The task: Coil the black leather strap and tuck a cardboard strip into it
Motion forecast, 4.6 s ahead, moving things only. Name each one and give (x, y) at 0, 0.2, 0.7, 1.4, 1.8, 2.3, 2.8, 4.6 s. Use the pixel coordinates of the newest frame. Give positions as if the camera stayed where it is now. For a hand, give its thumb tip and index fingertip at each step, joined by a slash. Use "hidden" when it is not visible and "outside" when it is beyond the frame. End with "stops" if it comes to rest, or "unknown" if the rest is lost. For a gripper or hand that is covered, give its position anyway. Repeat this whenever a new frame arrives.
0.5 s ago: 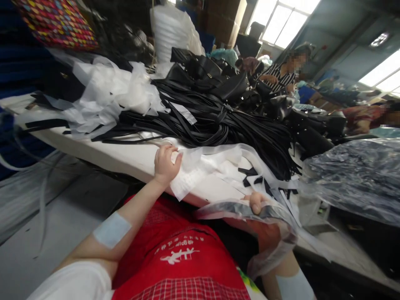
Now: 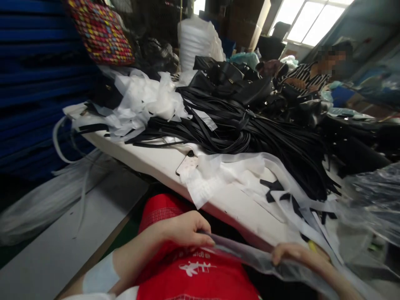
black leather strap in translucent sleeve: (262, 261) (245, 265) (237, 247) (256, 244) (274, 256) (250, 262) (241, 256) (220, 256)
left hand: (216, 246)/(207, 249) (231, 264)/(225, 260) (206, 232)/(191, 246) (261, 245)/(248, 251) unknown
right hand: (290, 248)/(276, 258) (251, 251)/(237, 230) (288, 263)/(295, 275) (275, 268)/(273, 275) (310, 283)/(307, 286) (263, 265)/(253, 260) (252, 264)/(254, 265) (289, 264)/(290, 252)

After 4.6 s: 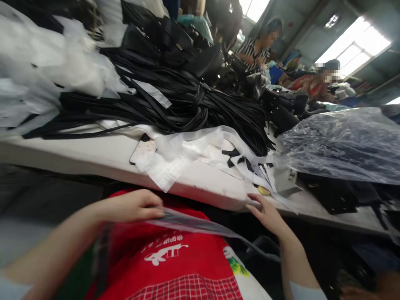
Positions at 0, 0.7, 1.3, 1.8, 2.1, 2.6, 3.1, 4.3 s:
black leather strap in translucent sleeve: (191, 224) (226, 206) (247, 204) (247, 215) (231, 211) (220, 213) (241, 190) (261, 184)
left hand: (163, 218)/(152, 226) (159, 148)/(141, 140) (161, 140)/(145, 142) (225, 211)/(225, 217) (213, 213)/(203, 218) (202, 210)/(193, 223) (253, 171)/(255, 172) (272, 180)/(273, 189)
right hand: (245, 207)/(246, 199) (237, 215)/(231, 220) (255, 212)/(252, 219) (269, 221)/(268, 228) (258, 219)/(250, 221) (238, 211)/(245, 221) (232, 210)/(223, 219) (245, 222)/(237, 226)

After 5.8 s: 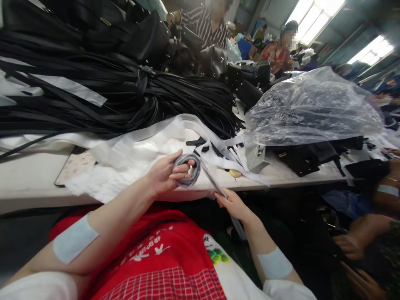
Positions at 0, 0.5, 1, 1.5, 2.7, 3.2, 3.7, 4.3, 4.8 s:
black leather strap in translucent sleeve: (188, 170) (202, 184) (187, 192) (173, 232) (159, 231) (153, 233) (156, 226) (158, 224) (156, 227)
brown cardboard strip: hidden hidden hidden hidden (237, 153) (176, 174) stops
left hand: (185, 150)/(195, 163) (204, 184)/(194, 193) (187, 168)/(194, 193) (182, 198)/(188, 191) (166, 207)/(171, 211) (157, 209)/(166, 213) (160, 204)/(169, 208) stops
right hand: (212, 198)/(209, 199) (232, 173)/(217, 190) (200, 188)/(191, 190) (177, 222)/(181, 219) (241, 157)/(240, 159) (184, 174)/(183, 173) stops

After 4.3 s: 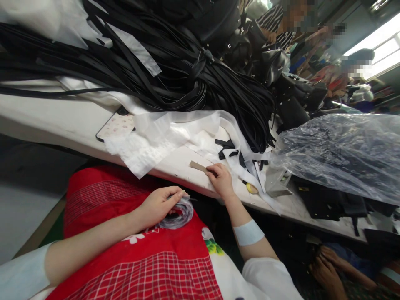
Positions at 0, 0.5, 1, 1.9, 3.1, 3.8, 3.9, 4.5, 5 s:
black leather strap in translucent sleeve: (176, 212) (175, 214) (175, 215) (174, 212) (170, 217) (172, 216) stops
brown cardboard strip: hidden hidden hidden hidden (183, 221) (190, 170) stops
right hand: (207, 171)/(206, 169) (207, 174)/(206, 171) (208, 172)/(206, 171) (207, 173)/(206, 172) (196, 222)/(203, 226) (197, 177)/(196, 172) stops

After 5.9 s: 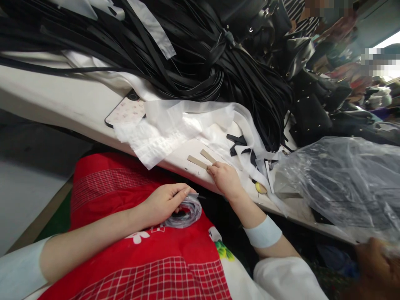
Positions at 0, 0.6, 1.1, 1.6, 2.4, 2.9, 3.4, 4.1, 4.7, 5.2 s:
black leather strap in translucent sleeve: (184, 210) (181, 211) (179, 211) (179, 211) (181, 213) stops
brown cardboard strip: (199, 163) (199, 163) (196, 162) (196, 162) (198, 159) (190, 184) (190, 186) (191, 192) stops
left hand: (192, 191)/(195, 196) (188, 190)/(194, 196) (187, 190)/(194, 195) (188, 190)/(194, 196) (193, 189)/(195, 200) (184, 178)/(192, 199) (188, 183)/(193, 198) (184, 185)/(195, 200) (187, 191)/(196, 199) (188, 195)/(194, 200)
right hand: (211, 170)/(209, 173) (206, 167)/(207, 165) (199, 165)/(198, 163) (199, 165)/(198, 162) (205, 163)/(202, 161) (200, 192)/(193, 184) (198, 193)/(193, 187) (198, 194)/(188, 190) stops

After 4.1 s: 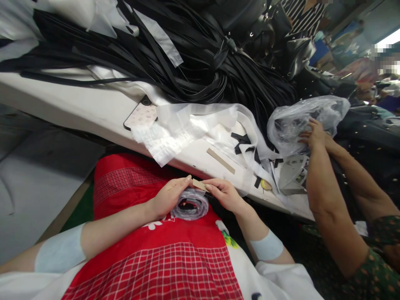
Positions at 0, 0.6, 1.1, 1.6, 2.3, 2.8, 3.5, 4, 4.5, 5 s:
brown cardboard strip: (201, 185) (200, 185) (201, 186) (205, 186) (201, 188) (199, 189) (196, 184) (211, 200) (195, 182) (202, 203)
left hand: (195, 178)/(204, 192) (198, 183)/(205, 191) (199, 186)/(203, 192) (201, 190)/(202, 194) (198, 193)/(198, 195) (198, 191)/(196, 196) (197, 189)/(194, 194) (200, 184)/(194, 194) (194, 177)/(193, 184) (193, 181)/(195, 188)
right hand: (206, 187)/(198, 184) (206, 187)/(198, 185) (205, 188)/(200, 185) (203, 175)/(196, 178) (192, 183)/(191, 193) (199, 185)/(190, 186) (199, 186)/(198, 187) (227, 137)/(227, 136) (209, 200)/(200, 187) (210, 206)/(216, 212)

